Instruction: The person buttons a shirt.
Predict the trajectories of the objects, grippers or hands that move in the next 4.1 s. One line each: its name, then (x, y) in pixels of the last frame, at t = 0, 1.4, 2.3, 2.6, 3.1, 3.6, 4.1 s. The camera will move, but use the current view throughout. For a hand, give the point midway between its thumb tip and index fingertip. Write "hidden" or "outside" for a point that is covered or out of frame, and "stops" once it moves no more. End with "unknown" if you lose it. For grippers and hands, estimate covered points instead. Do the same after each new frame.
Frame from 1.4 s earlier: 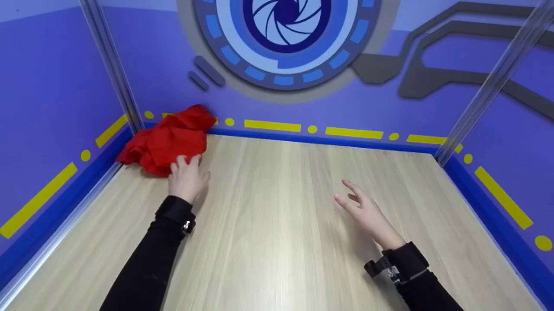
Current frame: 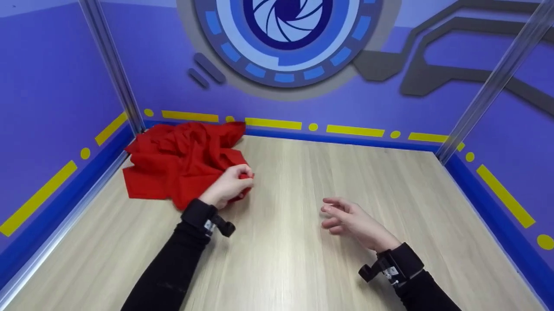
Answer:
red short-sleeved shirt: (186, 162) (269, 191) (301, 192) (298, 191) (299, 189) (310, 189) (315, 191)
left hand: (256, 185) (308, 211) (277, 218) (284, 206) (311, 212) (286, 224) (264, 216)
right hand: (328, 206) (362, 183) (366, 190) (345, 190) (313, 220) (347, 189) (366, 193)

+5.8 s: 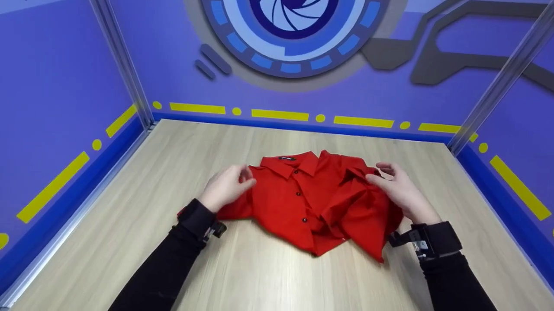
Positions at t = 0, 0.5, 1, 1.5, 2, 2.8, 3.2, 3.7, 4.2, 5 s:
red short-sleeved shirt: (310, 199) (307, 199) (300, 185) (302, 178) (307, 176) (300, 189) (296, 187) (295, 191) (284, 199) (287, 200)
left hand: (256, 184) (262, 217) (263, 192) (266, 169) (251, 160) (267, 215) (292, 212) (283, 179) (262, 179) (279, 194)
right hand: (375, 173) (379, 217) (358, 195) (374, 174) (391, 163) (348, 214) (338, 211) (341, 189) (342, 203) (347, 197)

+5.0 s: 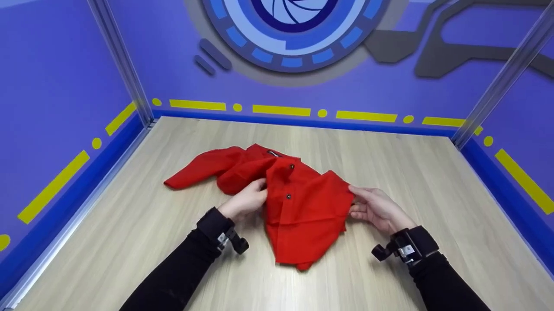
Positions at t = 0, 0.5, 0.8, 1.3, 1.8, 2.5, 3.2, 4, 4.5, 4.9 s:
red short-sleeved shirt: (290, 197) (293, 198) (299, 180) (304, 196) (300, 184) (303, 182) (300, 205) (306, 198) (314, 186) (314, 186)
left hand: (281, 191) (290, 183) (268, 160) (262, 195) (267, 172) (244, 163) (250, 180) (254, 152) (256, 178) (260, 181)
right hand: (351, 193) (356, 183) (386, 164) (357, 194) (363, 179) (373, 179) (360, 186) (381, 159) (386, 176) (392, 174)

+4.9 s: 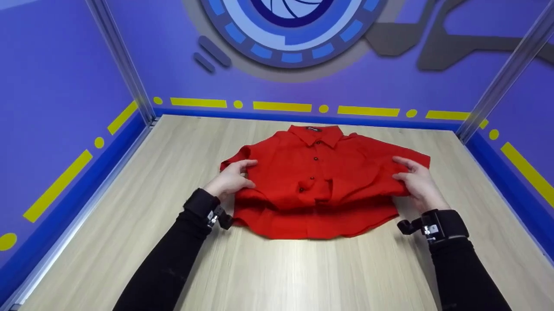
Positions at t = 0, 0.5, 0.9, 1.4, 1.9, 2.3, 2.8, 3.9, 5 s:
left hand: (261, 178) (249, 167) (244, 180) (218, 135) (228, 161) (216, 151) (252, 185) (254, 177) (248, 163)
right hand: (394, 169) (392, 174) (393, 173) (397, 161) (393, 166) (387, 160) (396, 163) (398, 166) (394, 186)

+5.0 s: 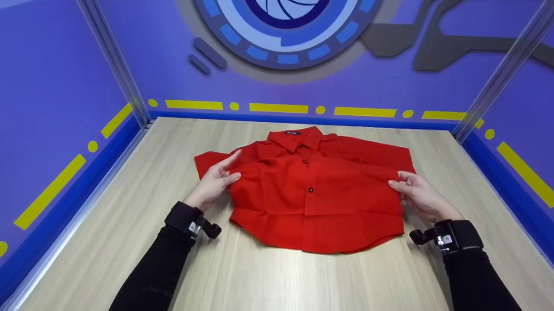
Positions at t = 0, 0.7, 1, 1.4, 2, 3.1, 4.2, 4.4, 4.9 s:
red short-sleeved shirt: (312, 188) (312, 188) (310, 184) (307, 195) (310, 183) (312, 191) (313, 192) (313, 193) (312, 201)
left hand: (244, 166) (253, 178) (254, 173) (259, 194) (253, 176) (244, 233) (250, 182) (248, 185) (238, 180)
right hand: (392, 187) (394, 175) (391, 171) (373, 198) (383, 179) (397, 220) (384, 194) (385, 195) (389, 190)

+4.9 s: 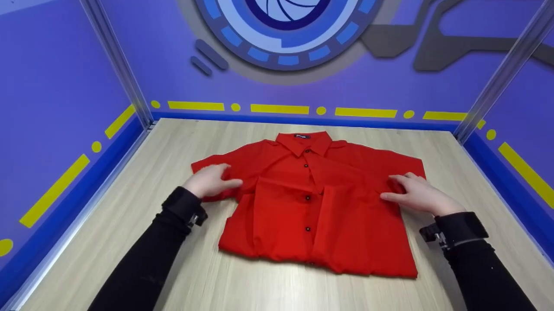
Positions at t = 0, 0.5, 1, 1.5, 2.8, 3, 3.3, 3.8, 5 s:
left hand: (239, 179) (236, 189) (265, 190) (267, 188) (311, 227) (310, 230) (309, 232) (312, 242) (310, 254)
right hand: (389, 190) (389, 194) (351, 189) (346, 189) (320, 203) (320, 201) (320, 198) (319, 200) (314, 214)

